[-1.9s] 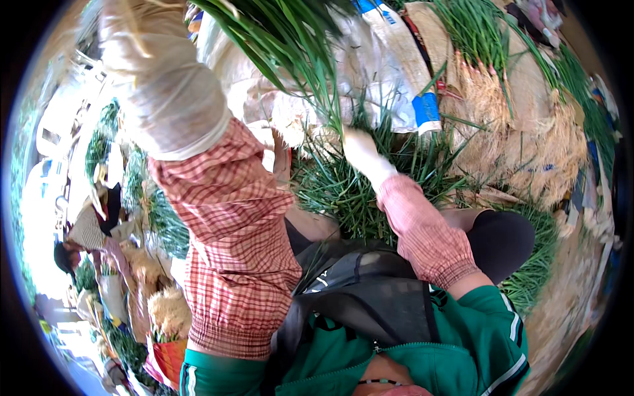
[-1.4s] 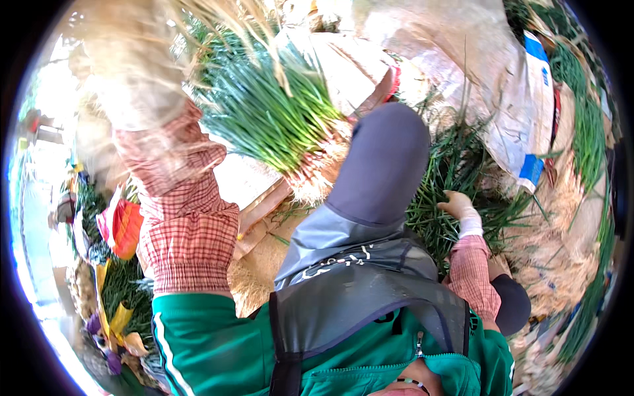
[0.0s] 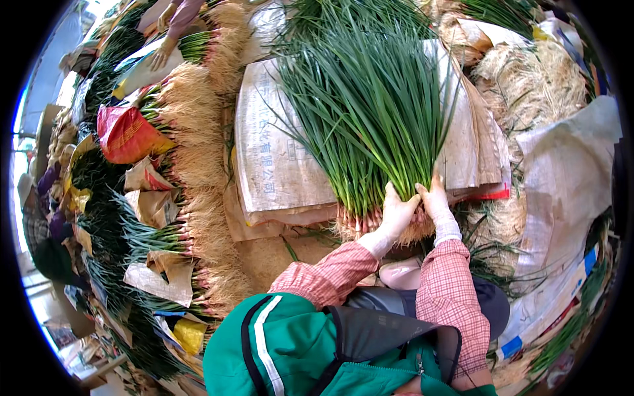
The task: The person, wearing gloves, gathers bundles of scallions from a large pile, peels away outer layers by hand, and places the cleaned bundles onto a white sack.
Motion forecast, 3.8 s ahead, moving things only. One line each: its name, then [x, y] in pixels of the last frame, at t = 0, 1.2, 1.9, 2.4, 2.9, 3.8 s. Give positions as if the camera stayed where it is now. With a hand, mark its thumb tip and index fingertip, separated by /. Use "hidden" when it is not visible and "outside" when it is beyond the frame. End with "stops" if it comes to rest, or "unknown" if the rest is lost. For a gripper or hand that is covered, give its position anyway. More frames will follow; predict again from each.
large bunch of scallions: [394, 134] [388, 120] hidden hidden hidden hidden
bunch of scallions with pink bulbs: hidden hidden hidden [538, 353] [529, 342] [534, 322]
left hand: [413, 194]/[400, 179] [429, 150]/[436, 140] [550, 342]/[556, 337] [522, 349]/[519, 351] [514, 345]/[509, 348] [525, 340]/[519, 346]
right hand: [418, 186]/[438, 161] [586, 267]/[600, 253] [529, 356]/[530, 357] [512, 368]/[516, 364] [505, 365]/[505, 355] [502, 320]/[500, 316]

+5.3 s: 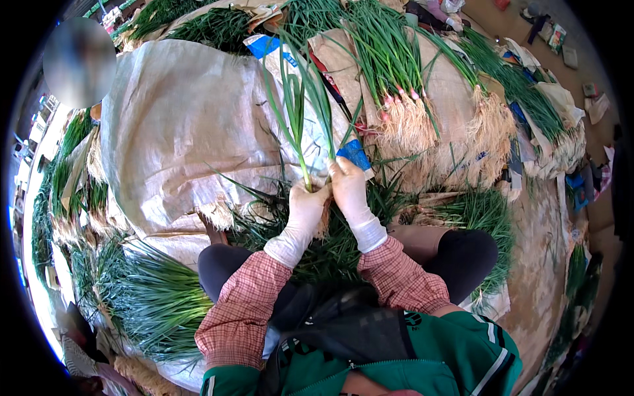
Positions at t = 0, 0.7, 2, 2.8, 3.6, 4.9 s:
bunch of scallions with pink bulbs: [305, 144] [321, 141] [323, 125] [322, 128] [314, 140] [305, 125]
left hand: [332, 184]/[326, 186] [347, 153]/[354, 154] [354, 136]/[359, 133] [347, 138]/[350, 144] [340, 158]/[342, 161] [333, 133]/[344, 130]
right hand: [329, 161]/[331, 161] [358, 164]/[357, 162] [400, 88]/[407, 94] [381, 96]/[389, 96] [333, 139]/[343, 132] [383, 106]/[393, 110]

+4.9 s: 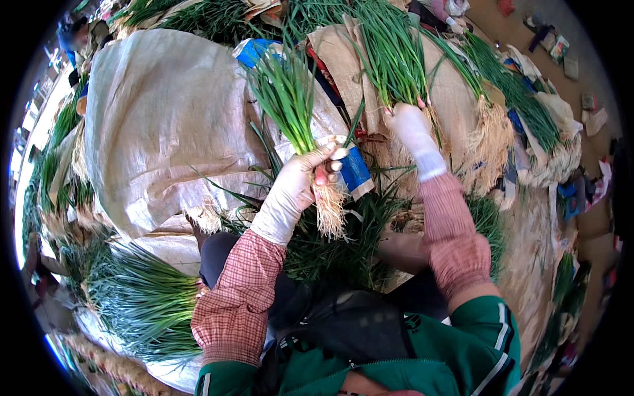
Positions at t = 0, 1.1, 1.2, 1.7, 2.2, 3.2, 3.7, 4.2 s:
bunch of scallions with pink bulbs: [300, 129] [318, 151] [321, 146] [328, 137] [326, 138] [333, 139] [327, 147] [334, 153]
left hand: [331, 139]/[342, 136] [345, 182]/[352, 175] [346, 176]/[351, 166] [356, 154]/[360, 150] [349, 171]/[354, 169] [359, 175]/[362, 169] [341, 179]/[350, 176] [358, 187]/[361, 184]
right hand: [384, 110]/[394, 114] [347, 155]/[336, 152] [348, 148]/[335, 145] [378, 160]/[378, 164] [370, 158]/[374, 146] [380, 164]/[380, 164] [370, 144]/[352, 145] [372, 152]/[360, 164]

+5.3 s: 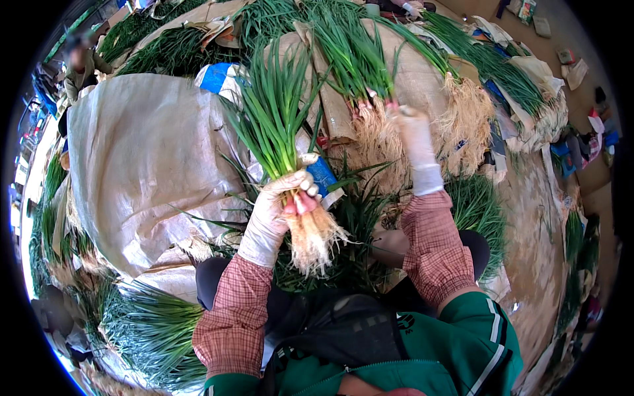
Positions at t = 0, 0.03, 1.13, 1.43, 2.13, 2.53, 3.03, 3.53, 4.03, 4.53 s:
bunch of scallions with pink bulbs: [280, 148] [278, 151] [282, 157] [275, 162] [270, 171] [272, 168] [268, 165] [282, 166] [259, 162] [258, 158]
left hand: [295, 174]/[310, 158] [301, 174]/[311, 161] [312, 181]/[318, 184] [303, 186]/[308, 186] [293, 194]/[300, 189] [296, 190]/[305, 188] [302, 196]/[303, 193] [312, 201]/[314, 197] [277, 180]/[287, 176] [266, 174]/[278, 162]
right hand: [389, 108]/[387, 113] [389, 111]/[387, 117] [322, 147]/[329, 140] [358, 169]/[359, 166] [338, 161]/[332, 168] [319, 161]/[315, 170] [348, 211]/[344, 208] [319, 152]/[316, 163] [331, 133]/[334, 144] [392, 87]/[385, 80]

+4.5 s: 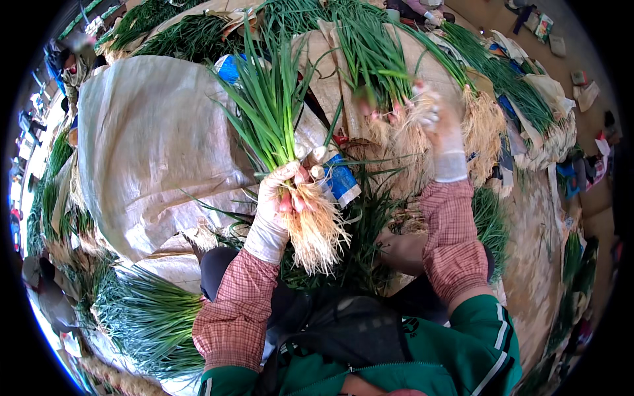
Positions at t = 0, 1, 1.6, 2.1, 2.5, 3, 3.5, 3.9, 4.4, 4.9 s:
bunch of scallions with pink bulbs: [279, 148] [290, 170] [248, 168] [283, 168] [281, 166] [295, 152] [280, 147] [293, 153] stops
left hand: [286, 165]/[299, 154] [310, 200]/[313, 199] [270, 191]/[283, 185] [312, 186]/[318, 186] [302, 192]/[311, 192] [322, 183]/[327, 182] [296, 177]/[312, 165] [310, 173]/[322, 174] [320, 185]/[323, 185] [312, 180]/[321, 173]
right hand: [413, 93]/[406, 85] [329, 183]/[320, 182] [357, 138]/[357, 145] [320, 161]/[316, 165] [314, 196]/[321, 198] [329, 150]/[325, 152] [348, 108]/[347, 110] [351, 173]/[353, 180] [335, 152]/[338, 168] [324, 171]/[316, 173]

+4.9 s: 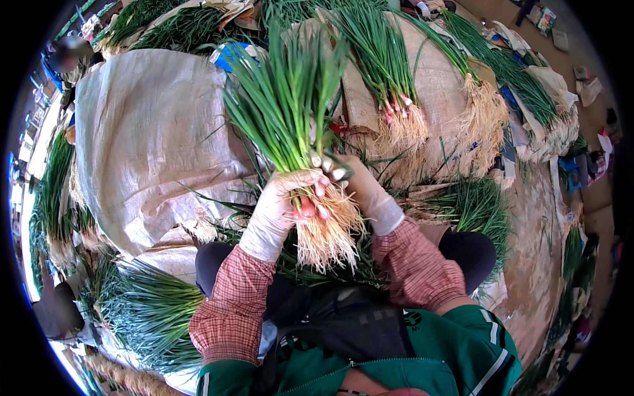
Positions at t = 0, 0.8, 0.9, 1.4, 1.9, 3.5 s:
left hand: [311, 170]/[320, 162] [314, 164]/[321, 159] [323, 168]/[324, 163] [333, 158]/[336, 151] [294, 160]/[305, 144] [277, 184]/[283, 177]
right hand: [324, 161]/[315, 163] [333, 152]/[328, 143] [336, 146]/[335, 142] [355, 144]/[346, 152] [402, 107]/[394, 102] [375, 122]/[364, 125]

